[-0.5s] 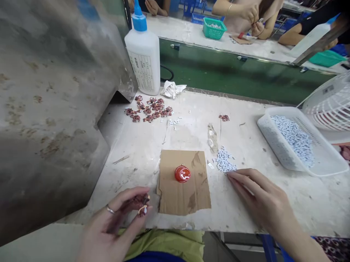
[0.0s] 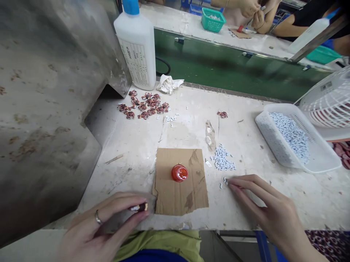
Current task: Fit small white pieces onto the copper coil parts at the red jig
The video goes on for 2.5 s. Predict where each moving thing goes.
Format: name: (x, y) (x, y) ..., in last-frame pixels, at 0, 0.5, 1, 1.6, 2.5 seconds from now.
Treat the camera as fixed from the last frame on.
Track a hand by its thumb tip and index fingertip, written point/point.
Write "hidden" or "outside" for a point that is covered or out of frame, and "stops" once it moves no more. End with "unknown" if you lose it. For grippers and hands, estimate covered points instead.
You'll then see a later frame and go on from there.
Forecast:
copper coil part: (138, 207) (139, 204) (150, 201) (155, 204) (173, 206)
small white piece: (226, 180) (228, 184) (211, 181) (185, 175) (173, 204)
right hand: (238, 189)/(231, 185) (240, 190)/(233, 187) (221, 186)/(216, 187) (195, 177)/(187, 178) (185, 208)/(169, 205)

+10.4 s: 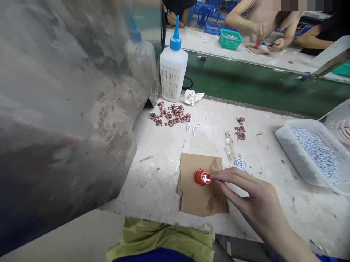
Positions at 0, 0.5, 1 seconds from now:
small white piece: (211, 178) (213, 179) (217, 184)
right hand: (220, 181)/(214, 182) (222, 182)/(216, 183) (224, 186)/(220, 186)

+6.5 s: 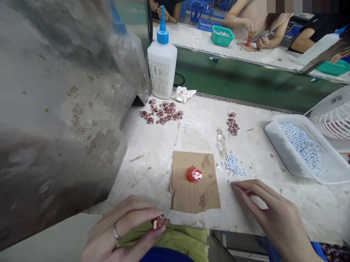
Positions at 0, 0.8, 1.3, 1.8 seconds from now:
copper coil part: hidden (169, 208) (173, 205) (176, 203)
small white piece: (230, 182) (228, 185) (202, 176) (203, 176)
right hand: (240, 191)/(235, 189) (235, 189)/(232, 190) (210, 177)/(204, 180) (211, 178)/(205, 180)

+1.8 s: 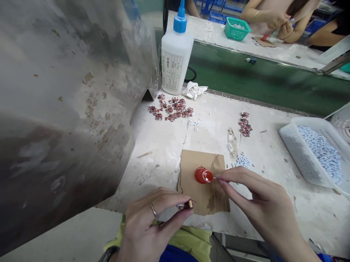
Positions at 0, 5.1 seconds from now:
left hand: (189, 206)/(192, 204) (164, 193)/(170, 188)
right hand: (224, 181)/(218, 182) (247, 187)/(240, 185)

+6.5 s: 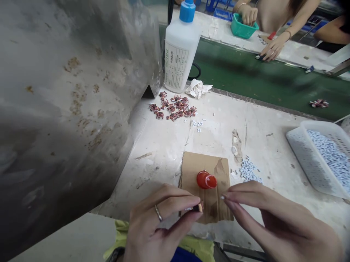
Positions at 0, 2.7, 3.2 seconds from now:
copper coil part: (199, 208) (251, 119) (251, 119)
right hand: (232, 203)/(226, 203) (259, 189)/(251, 188) (231, 186)/(225, 188)

